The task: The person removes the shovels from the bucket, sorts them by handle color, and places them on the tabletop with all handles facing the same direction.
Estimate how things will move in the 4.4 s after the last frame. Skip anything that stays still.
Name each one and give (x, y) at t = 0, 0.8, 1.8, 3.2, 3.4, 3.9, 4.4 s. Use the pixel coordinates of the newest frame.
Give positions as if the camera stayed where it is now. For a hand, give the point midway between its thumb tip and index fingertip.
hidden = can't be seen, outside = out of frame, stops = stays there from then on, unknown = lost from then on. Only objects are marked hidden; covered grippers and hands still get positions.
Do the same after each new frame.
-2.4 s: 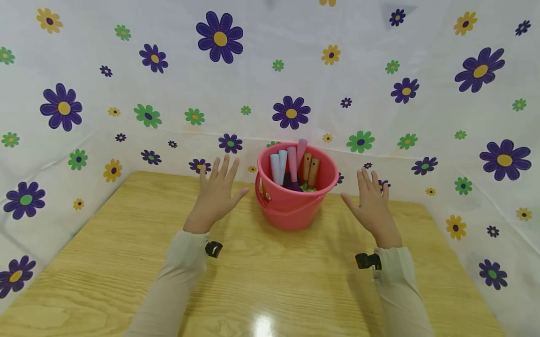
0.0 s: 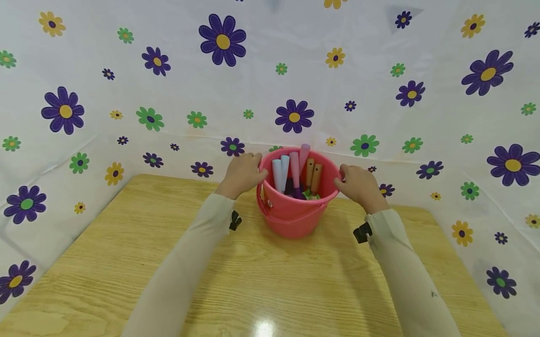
pink plastic bucket: (297, 196) (296, 210) (295, 220) (293, 234) stops
left hand: (256, 167) (251, 181) (248, 184) (249, 195) (252, 199) (250, 201) (253, 207)
right hand: (326, 179) (326, 191) (323, 190) (322, 202) (322, 202) (322, 202) (319, 188)

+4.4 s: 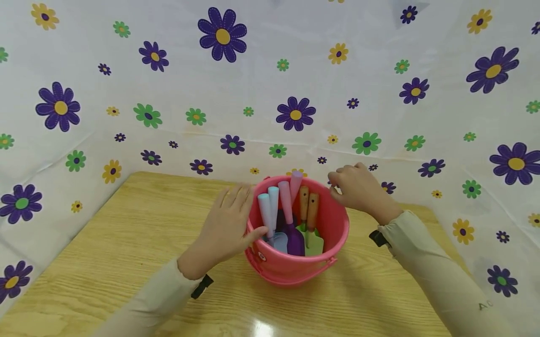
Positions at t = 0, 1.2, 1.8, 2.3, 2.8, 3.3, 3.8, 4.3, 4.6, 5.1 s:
right hand: (321, 187) (286, 179) (284, 215) (283, 220) (283, 219) (284, 219) (280, 219) (284, 218) (287, 219) (289, 218)

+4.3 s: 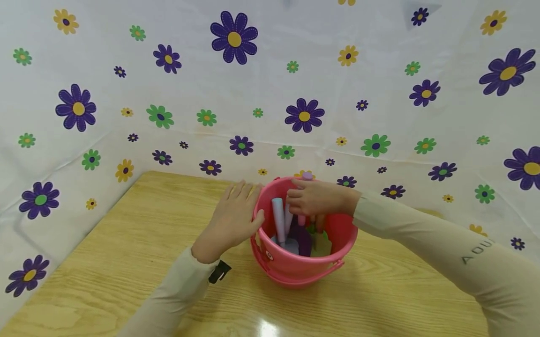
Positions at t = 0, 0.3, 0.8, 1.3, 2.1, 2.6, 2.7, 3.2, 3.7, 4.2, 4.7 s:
purple shovel with pink handle: (301, 223) (305, 223) (306, 223) (306, 224) (311, 217) (313, 209) (314, 206) (317, 200) (324, 190) (327, 184) (330, 183)
right hand: (292, 219) (295, 220) (297, 219) (298, 221) (305, 205) (306, 195) (308, 191) (315, 185) (326, 179) (333, 175) (338, 176)

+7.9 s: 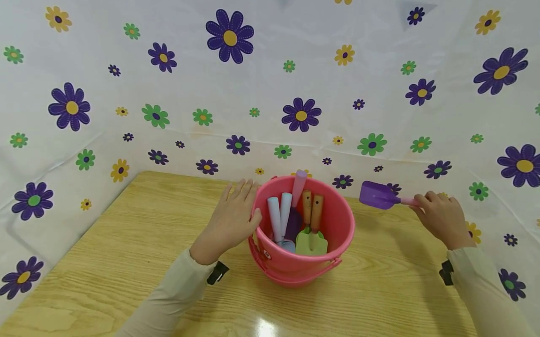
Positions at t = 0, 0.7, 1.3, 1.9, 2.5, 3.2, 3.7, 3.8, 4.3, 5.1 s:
purple shovel with pink handle: (395, 199) (402, 209) (403, 216) (396, 215) (396, 215) (411, 216) (422, 220) (424, 221) (426, 227) (425, 232)
right hand: (395, 202) (404, 213) (403, 218) (397, 218) (396, 219) (412, 222) (424, 226) (426, 228) (428, 236) (418, 240)

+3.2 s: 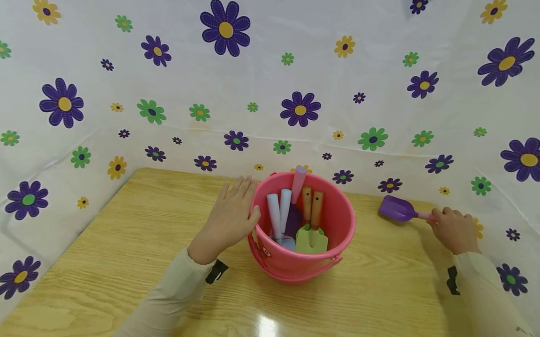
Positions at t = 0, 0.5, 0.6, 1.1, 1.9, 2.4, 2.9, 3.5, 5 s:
purple shovel with pink handle: (413, 214) (425, 219) (427, 220) (429, 225) (427, 231) (428, 234) (429, 234) (427, 238) (427, 238)
right hand: (412, 218) (425, 222) (427, 223) (429, 231) (419, 236) (413, 239) (410, 239) (405, 233) (349, 172)

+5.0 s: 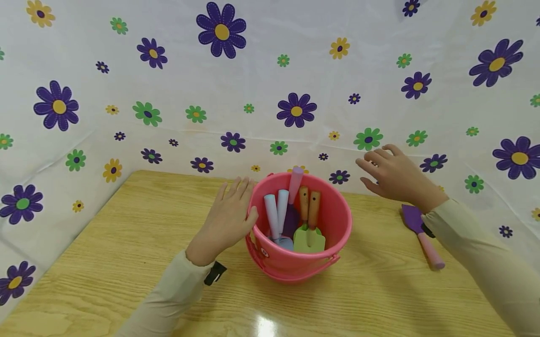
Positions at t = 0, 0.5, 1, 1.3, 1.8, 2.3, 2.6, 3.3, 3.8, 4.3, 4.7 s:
right hand: (346, 172) (306, 179) (287, 183) (286, 183) (284, 185) (282, 186) (283, 187) (280, 196) (281, 197) (285, 196) (290, 194)

